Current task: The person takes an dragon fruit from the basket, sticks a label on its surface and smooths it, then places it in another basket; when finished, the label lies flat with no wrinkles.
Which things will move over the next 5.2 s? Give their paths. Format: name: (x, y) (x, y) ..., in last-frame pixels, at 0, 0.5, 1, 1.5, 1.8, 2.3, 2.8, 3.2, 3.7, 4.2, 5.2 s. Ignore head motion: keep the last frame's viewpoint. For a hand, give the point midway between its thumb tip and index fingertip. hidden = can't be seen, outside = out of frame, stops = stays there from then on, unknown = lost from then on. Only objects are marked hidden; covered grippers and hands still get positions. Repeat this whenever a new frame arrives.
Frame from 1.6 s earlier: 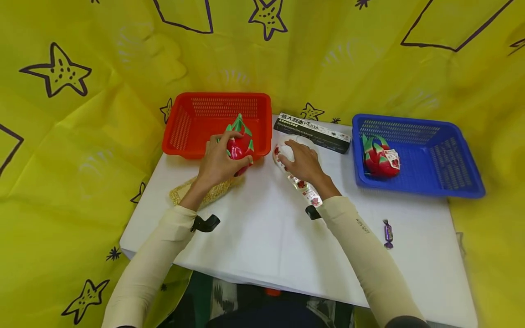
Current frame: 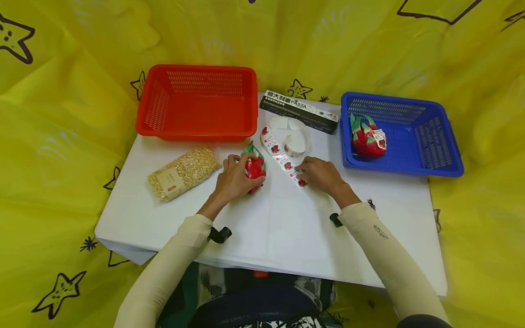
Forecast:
white label with red fruit print: (299, 179) (299, 179) (299, 179) (299, 179) (299, 179) (299, 179) (299, 179) (299, 179) (298, 179) (295, 174) (277, 174)
right hand: (301, 174) (301, 174) (302, 174) (301, 174) (301, 173) (301, 173) (302, 173) (300, 172) (302, 175) (301, 170) (287, 165)

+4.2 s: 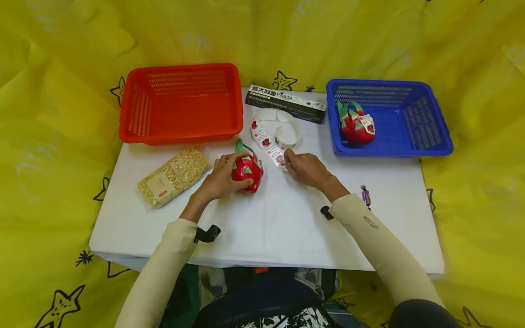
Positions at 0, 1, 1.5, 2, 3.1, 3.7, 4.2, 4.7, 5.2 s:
white label with red fruit print: (286, 168) (268, 170) (260, 173) (254, 176) (243, 177) (243, 179) (242, 180) (244, 183) (250, 181)
left hand: (252, 168) (254, 170) (257, 167) (254, 167) (246, 163) (247, 165) (244, 162) (245, 164) (233, 176)
right hand: (291, 163) (275, 161) (267, 165) (259, 165) (255, 173) (250, 172) (249, 171) (242, 166) (247, 163)

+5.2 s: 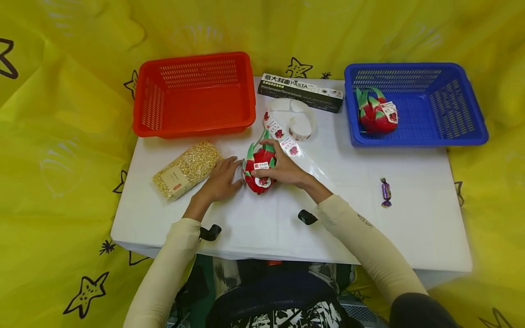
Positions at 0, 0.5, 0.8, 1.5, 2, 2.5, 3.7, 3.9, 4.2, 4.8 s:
red dragon fruit with green tips: (260, 169) (276, 154) (317, 123) (419, 89) (425, 108) (423, 114) (424, 114) (427, 114) (425, 115) (423, 115)
white label with red fruit print: (262, 175) (279, 162) (320, 132) (419, 99) (425, 115) (426, 124) (434, 120) (438, 121) (433, 123) (430, 113)
left hand: (246, 169) (251, 175) stops
right hand: (260, 156) (277, 141) (319, 110) (427, 68) (432, 89) (432, 97) (440, 97) (444, 98) (438, 102) (429, 100)

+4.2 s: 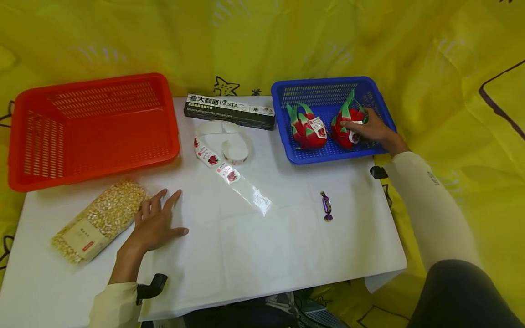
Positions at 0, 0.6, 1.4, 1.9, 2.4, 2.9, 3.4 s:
right hand: (357, 114) (350, 112) (352, 117) (352, 115) (363, 107) (366, 104) (345, 102)

